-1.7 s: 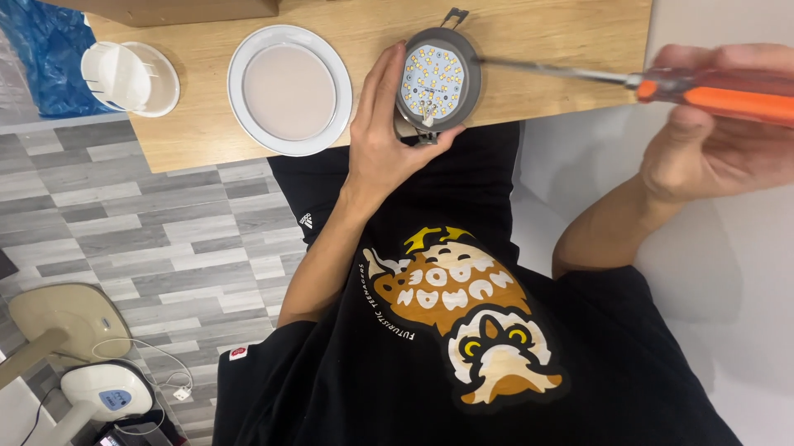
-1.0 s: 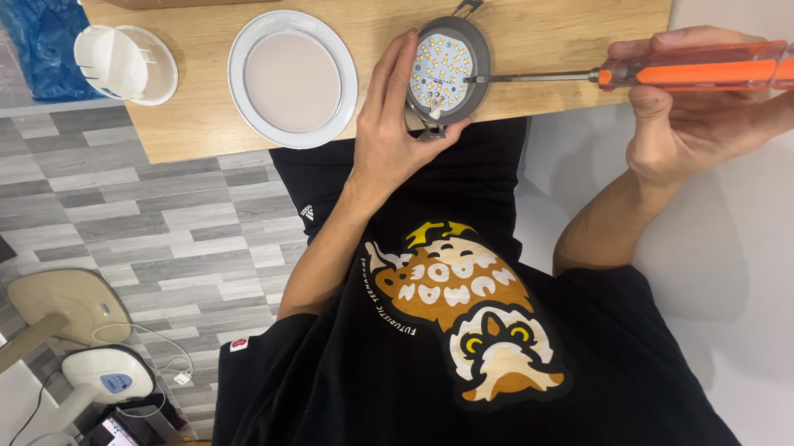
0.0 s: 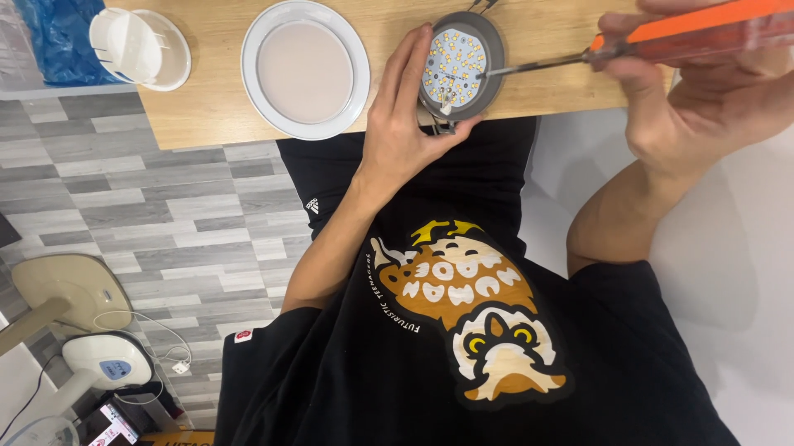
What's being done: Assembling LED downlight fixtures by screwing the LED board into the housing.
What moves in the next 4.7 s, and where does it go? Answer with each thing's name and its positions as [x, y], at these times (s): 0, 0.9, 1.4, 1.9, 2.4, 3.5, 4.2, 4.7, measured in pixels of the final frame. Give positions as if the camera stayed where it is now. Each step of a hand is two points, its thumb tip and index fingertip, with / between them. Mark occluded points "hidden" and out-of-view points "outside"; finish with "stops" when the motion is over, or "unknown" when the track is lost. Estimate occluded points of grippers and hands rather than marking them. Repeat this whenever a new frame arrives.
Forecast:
orange-handled screwdriver: [627, 50] [627, 13] [613, 15] [597, 16] [609, 49] [558, 93] [594, 37] [579, 22]
right hand: [606, 28]/[680, 22] [657, 2]/outside unknown

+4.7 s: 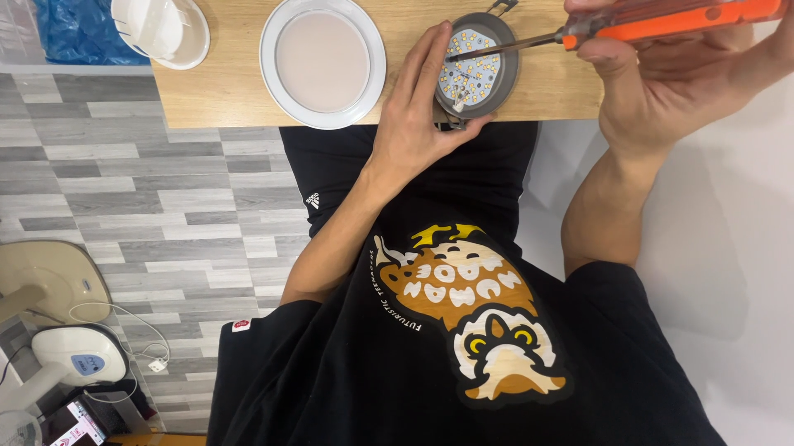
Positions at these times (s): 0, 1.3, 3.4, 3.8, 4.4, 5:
orange-handled screwdriver: [602, 31] outside [604, 21] [605, 18] [611, 17] [604, 12]
white trim ring: [323, 61] [323, 61] [323, 61] [323, 61] [339, 47] [472, 121]
frosted diffuser disc: [323, 62] [323, 62] [323, 62] [323, 62] [339, 51] [464, 130]
right hand: [587, 34]/outside outside outside outside [552, 8]/outside [523, 101]/[480, 72]

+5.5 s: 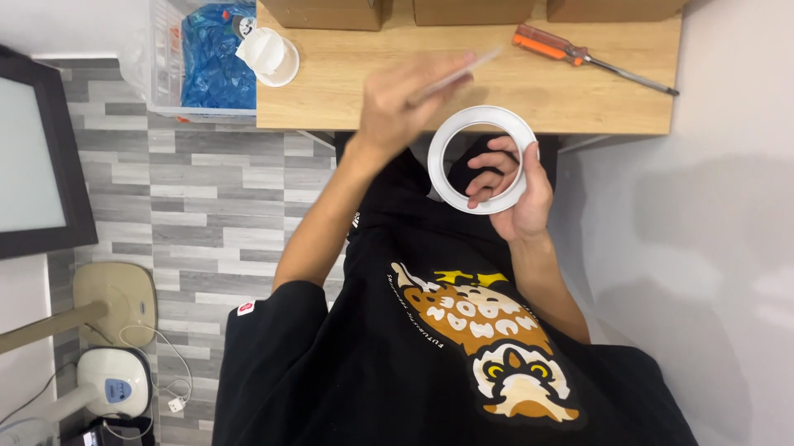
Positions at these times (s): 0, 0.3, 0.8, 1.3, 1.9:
white trim ring: [483, 160] [477, 176] [492, 179] [469, 187] [490, 124]
frosted diffuser disc: [454, 77] outside hidden hidden hidden
left hand: [456, 79]/[469, 58] outside [473, 192]/[487, 142] [427, 189]/[448, 196] [423, 176]/[419, 144]
right hand: [534, 146]/[489, 145] [527, 163]/[486, 164] [550, 167]/[504, 161] [514, 193]/[499, 155] [563, 91]/[537, 96]

